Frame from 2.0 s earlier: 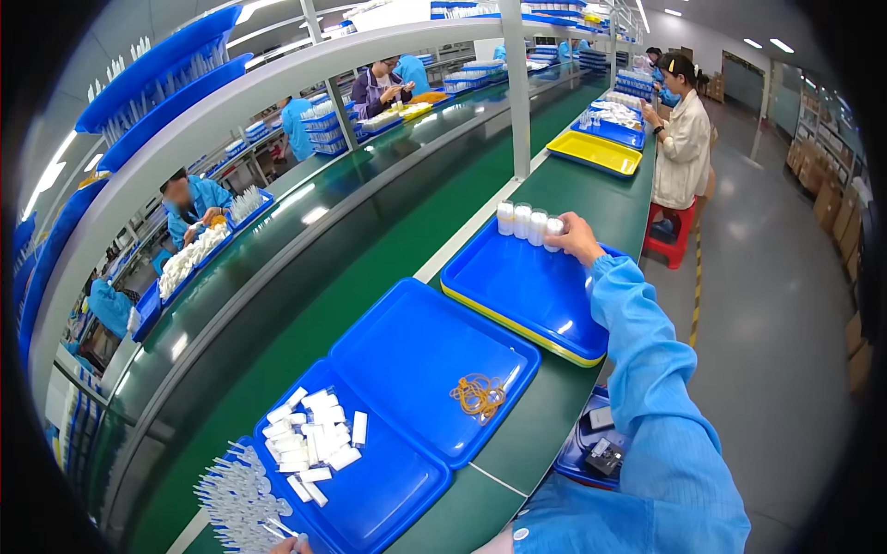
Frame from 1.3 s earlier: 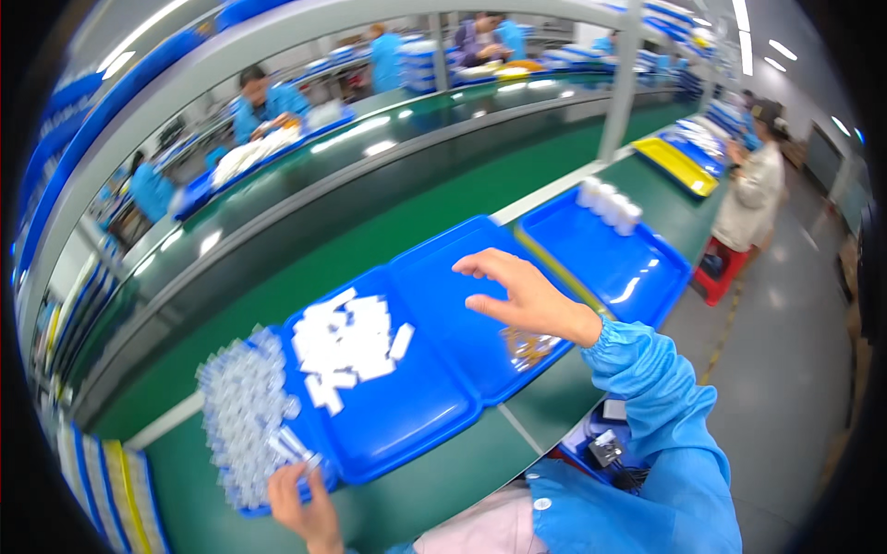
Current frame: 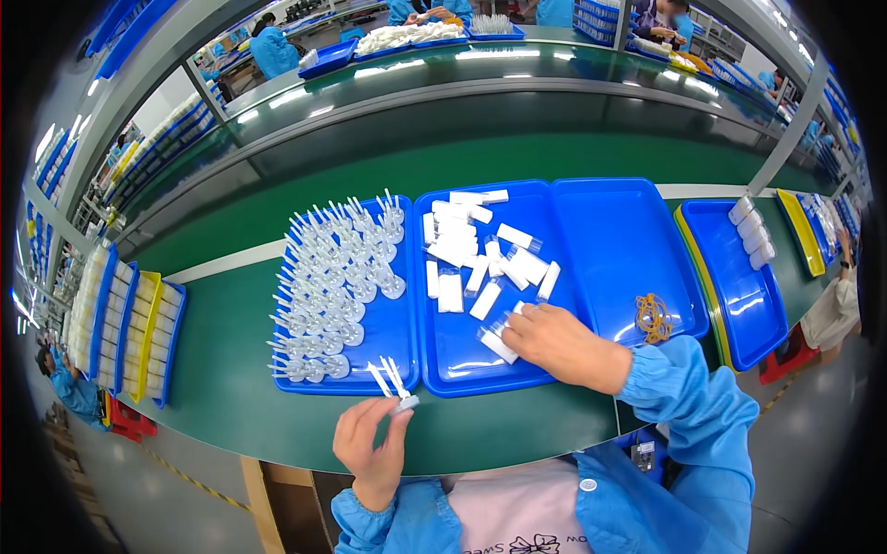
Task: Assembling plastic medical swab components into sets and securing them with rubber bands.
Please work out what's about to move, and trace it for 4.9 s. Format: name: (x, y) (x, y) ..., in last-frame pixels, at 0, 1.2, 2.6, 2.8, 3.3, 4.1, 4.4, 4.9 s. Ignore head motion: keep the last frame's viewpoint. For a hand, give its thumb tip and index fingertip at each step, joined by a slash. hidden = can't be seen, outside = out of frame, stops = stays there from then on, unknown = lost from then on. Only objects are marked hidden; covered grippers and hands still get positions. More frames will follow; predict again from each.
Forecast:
clear round base with swab sticks: (398, 391) (500, 417) (503, 401) (489, 388) (456, 379) (475, 382) (484, 388) (490, 393)
white pad in clear sleeve: (499, 345) (517, 406) (519, 383) (499, 368) (469, 364) (491, 366) (502, 374) hidden
white pad in clear sleeve: (485, 301) (485, 301) (485, 301) (485, 301) (490, 318) (485, 311) (499, 326) (509, 361)
left hand: (399, 413)/(389, 403) (491, 427)/(486, 415) (493, 406)/(488, 387) (479, 403)/(472, 386) (457, 393)/(453, 381) (464, 394)/(467, 380) (473, 403)/(481, 387) (482, 407)/(480, 387)
right hand: (525, 342)/(512, 332) (530, 395)/(524, 374) (524, 365)/(519, 347) (511, 321)/(503, 321) (477, 305)/(491, 289) (498, 286)/(480, 285) (507, 290)/(492, 300) (523, 336)/(510, 332)

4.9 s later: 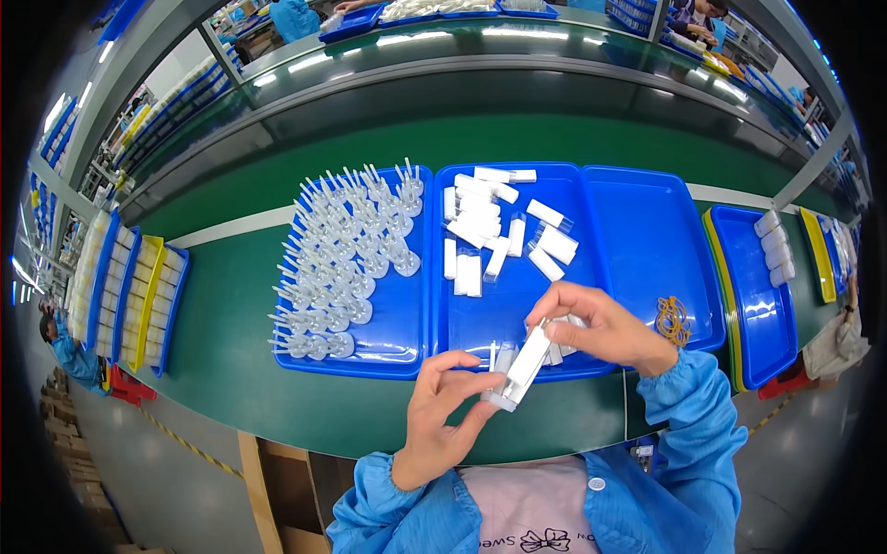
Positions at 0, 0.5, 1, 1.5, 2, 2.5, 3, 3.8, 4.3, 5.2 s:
clear round base with swab sticks: (504, 388) (489, 374) (484, 380) (500, 390) (502, 391) (494, 406) (476, 396) (465, 397) (457, 398) (554, 400)
white pad in clear sleeve: (529, 357) (498, 355) (497, 364) (518, 377) hidden hidden hidden hidden hidden hidden
white pad in clear sleeve: (546, 265) (522, 282) (500, 298) (510, 337) (511, 381) hidden hidden hidden hidden hidden
yellow rubber band: hidden hidden hidden hidden hidden hidden (669, 286) (609, 351) (531, 415) (568, 400)
left hand: (494, 402)/(495, 381) (480, 388)/(473, 376) (478, 399)/(485, 385) (487, 412)/(504, 398) (485, 417)/(462, 397) (514, 420)/(518, 371) (516, 410)/(498, 376) (565, 432)/(568, 403) (438, 391)/(456, 379) (527, 419)/(527, 380)
right hand: (547, 331)/(533, 325) (511, 293)/(496, 282) (503, 276)/(500, 259) (505, 312)/(498, 297) (502, 372)/(494, 350) (645, 302)/(649, 283) (682, 278)/(685, 280) (525, 448)/(519, 440) (621, 460)/(601, 432) (579, 421)/(579, 384)

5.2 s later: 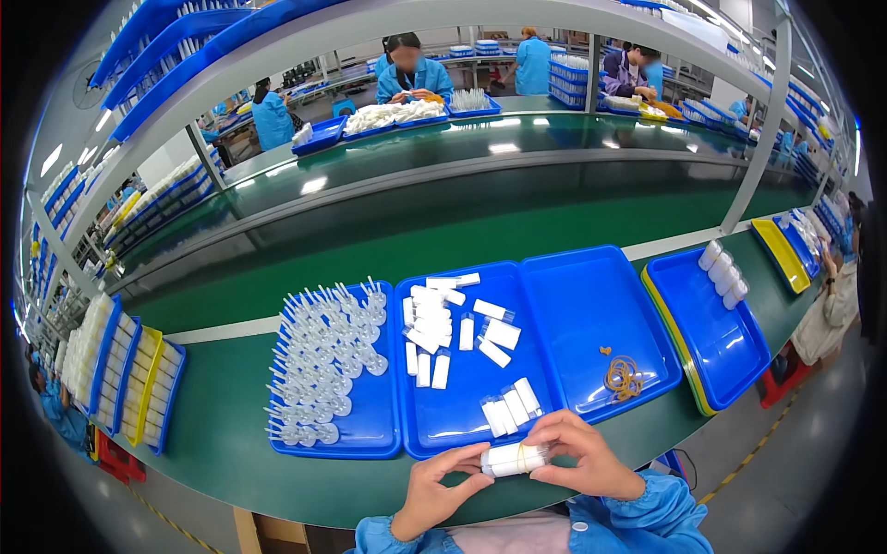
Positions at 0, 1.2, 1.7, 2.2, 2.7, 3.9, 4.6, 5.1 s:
clear round base with swab sticks: (510, 460) (612, 413) (535, 474) (593, 427) (712, 264) hidden (699, 264) (699, 264)
yellow rubber band: (523, 458) (618, 413) (535, 474) (598, 428) hidden hidden hidden hidden
white pad in clear sleeve: (527, 396) (527, 396) (527, 396) (527, 396) (527, 396) (527, 396) (524, 394) (513, 383)
left hand: (491, 480)/(486, 448) (486, 478)/(484, 442) (511, 493)/(516, 456) (520, 493)/(506, 429) (399, 430)/(397, 410) (371, 429)/(362, 410) (378, 369)/(370, 349) (358, 365)/(354, 363)
right hand: (535, 474)/(527, 443) (628, 424)/(631, 397) (558, 492)/(556, 462) (606, 443)/(609, 413) (704, 266)/(709, 252) (683, 238)/(689, 225) (535, 399)/(519, 376) (543, 395)/(520, 387)

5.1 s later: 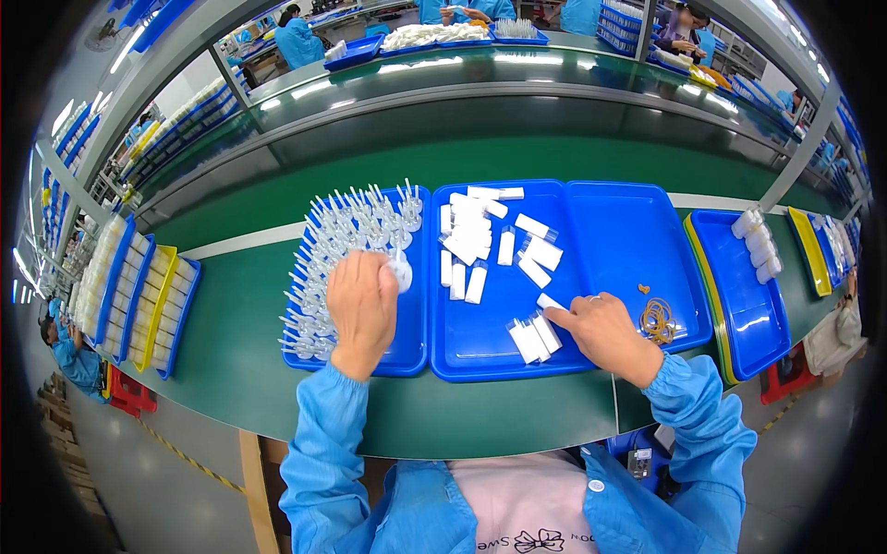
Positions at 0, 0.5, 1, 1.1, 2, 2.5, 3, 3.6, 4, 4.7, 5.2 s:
clear round base with swab sticks: (398, 271) (442, 361) (507, 400) (507, 402) (505, 399) (509, 411) (508, 407) (509, 403) (507, 403) (484, 366) (485, 368)
white pad in clear sleeve: (552, 306) (570, 284) (562, 340) (562, 339) (543, 381) (553, 344) (558, 338) (560, 341) (551, 349) (492, 343) (499, 351)
left hand: (388, 270)/(383, 268) (442, 377)/(437, 364) (494, 411)/(497, 400) (495, 413)/(498, 401) (496, 414)/(492, 399) (499, 422)/(497, 407) (497, 418)/(492, 404) (499, 412)/(489, 403) (495, 414)/(493, 400) (477, 378)/(465, 366) (474, 383)/(473, 368)
right hand: (578, 325)/(555, 312) (583, 294)/(572, 275) (575, 326)/(565, 310) (577, 327)/(568, 312) (551, 369)/(542, 353) (564, 327)/(549, 315) (571, 320)/(558, 310) (571, 326)/(560, 315) (560, 333)/(551, 324) (535, 319)/(536, 300) (560, 327)/(545, 302)

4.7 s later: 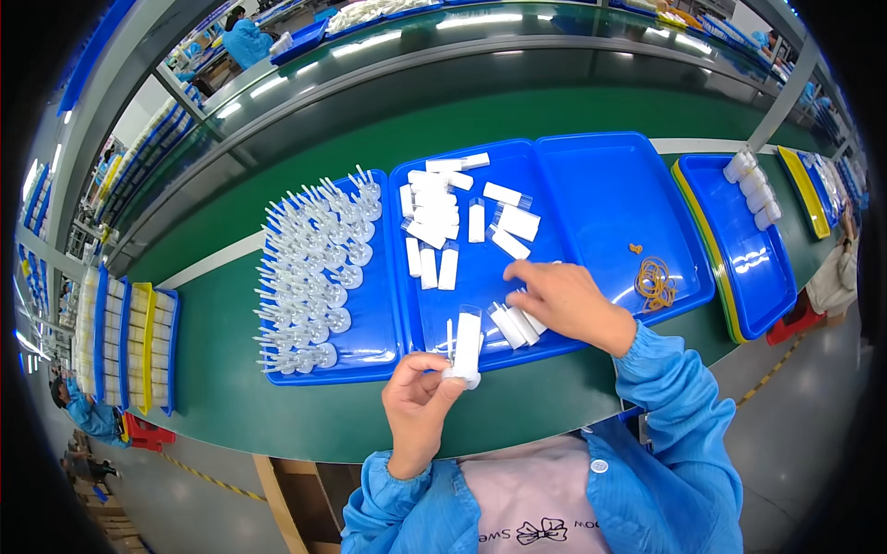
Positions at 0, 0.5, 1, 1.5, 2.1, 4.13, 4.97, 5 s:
clear round base with swab sticks: (462, 368) (467, 367) (498, 379) (505, 380) (418, 359) (388, 361) (471, 378) (474, 379)
white pad in clear sleeve: (468, 341) (479, 347) (515, 363) hidden hidden hidden hidden hidden
white pad in clear sleeve: (534, 319) (529, 311) (524, 301) (514, 352) (421, 332) (387, 334) hidden hidden
white pad in clear sleeve: hidden hidden hidden (510, 245) (510, 245) (510, 245) (481, 306) (481, 307)
left hand: (459, 378)/(445, 365) (459, 381)/(455, 365) (488, 392)/(495, 381) (496, 396)/(503, 383) (415, 371)/(404, 356) (383, 374)/(375, 361) (464, 393)/(472, 383) (463, 395)/(471, 385)
right hand: (518, 299)/(517, 278) (548, 302)/(527, 277) (537, 274)/(522, 262) (526, 329)/(508, 315) (512, 337)/(491, 317) (459, 337)/(430, 323) (487, 286)/(468, 268) (490, 288)/(471, 271)

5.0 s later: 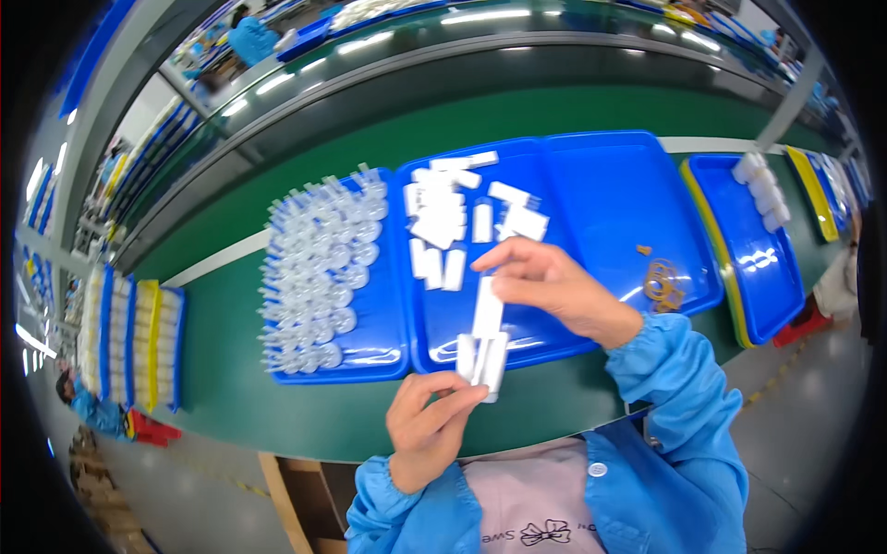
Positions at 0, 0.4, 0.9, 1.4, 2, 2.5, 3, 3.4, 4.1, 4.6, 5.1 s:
clear round base with swab sticks: (480, 381) (491, 380) (486, 400) (472, 403) (460, 383) (455, 378) (476, 400) (374, 365) (457, 367) (467, 374) (517, 369)
white pad in clear sleeve: (488, 307) (483, 370) hidden hidden hidden hidden hidden hidden hidden hidden hidden
yellow rubber band: hidden hidden hidden (551, 370) (516, 395) (529, 374) (518, 371) (552, 381) (521, 388) (530, 371) (545, 345)
left hand: (468, 397)/(477, 388) (470, 404)/(430, 364) (491, 409)/(519, 374) (522, 401)/(497, 359) (485, 386)/(483, 336) (504, 367)/(468, 326) (506, 373)/(480, 336) (430, 350)/(373, 304) (505, 365)/(472, 311) (516, 370)/(468, 309) (516, 356)/(511, 309)
right hand: (497, 289)/(478, 271) (493, 360)/(476, 335) (645, 239)/(651, 226) (563, 373)/(568, 364) (544, 408)/(549, 397) (549, 378)/(555, 371) (522, 378)/(523, 367) (549, 368)/(548, 364) (534, 406)/(538, 401) (526, 390)/(528, 355) (568, 324)/(561, 336)

